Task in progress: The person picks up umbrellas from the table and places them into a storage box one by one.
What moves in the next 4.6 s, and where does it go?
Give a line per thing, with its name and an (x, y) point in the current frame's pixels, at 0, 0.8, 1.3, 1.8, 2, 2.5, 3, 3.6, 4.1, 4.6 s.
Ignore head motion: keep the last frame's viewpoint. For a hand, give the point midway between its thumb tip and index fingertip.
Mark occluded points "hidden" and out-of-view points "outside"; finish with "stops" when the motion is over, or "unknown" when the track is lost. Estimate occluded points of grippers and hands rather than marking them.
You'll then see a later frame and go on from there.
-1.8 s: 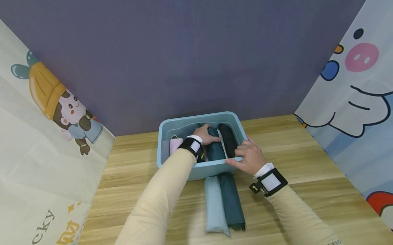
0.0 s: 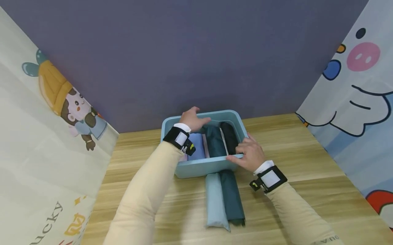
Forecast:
light blue-gray folded umbrella: (216, 200) (216, 200) (216, 200) (216, 200) (216, 200) (215, 201) (213, 203) (206, 205) (200, 205) (199, 205)
left hand: (206, 114) (204, 131) (208, 166) (208, 184) (210, 182) (216, 183) (214, 185) (207, 187) (203, 188) (203, 188)

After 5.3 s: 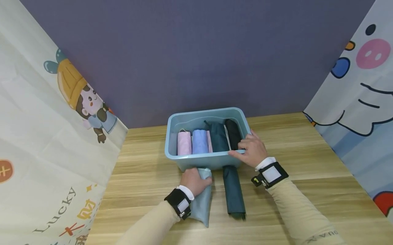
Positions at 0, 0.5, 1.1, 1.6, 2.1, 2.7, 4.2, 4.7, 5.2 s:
light blue-gray folded umbrella: (201, 197) (202, 192) (200, 175) (200, 141) (197, 119) (199, 112) (201, 136) (204, 139) (205, 140)
left hand: (207, 181) (206, 176) (201, 156) (195, 121) (191, 98) (193, 88) (199, 122) (204, 128) (206, 125)

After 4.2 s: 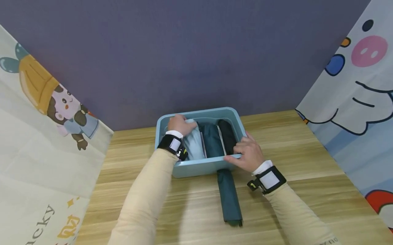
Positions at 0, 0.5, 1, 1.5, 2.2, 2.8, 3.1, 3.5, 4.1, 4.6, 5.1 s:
left hand: (191, 125) (196, 130) (198, 127) (198, 129) (196, 121) (184, 119) (182, 127) (200, 164) (218, 182) (226, 181) (227, 182)

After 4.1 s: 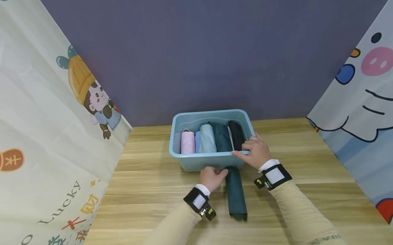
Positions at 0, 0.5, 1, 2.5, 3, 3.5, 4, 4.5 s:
dark teal folded umbrella: (236, 193) (236, 193) (235, 194) (218, 192) (212, 187) (209, 175) (198, 131) (192, 119)
left hand: (226, 176) (234, 177) (235, 178) (217, 176) (213, 176) (209, 161) (197, 116) (191, 105)

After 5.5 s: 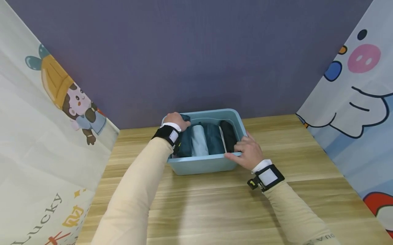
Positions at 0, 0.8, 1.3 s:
left hand: (185, 122) (186, 129) (187, 131)

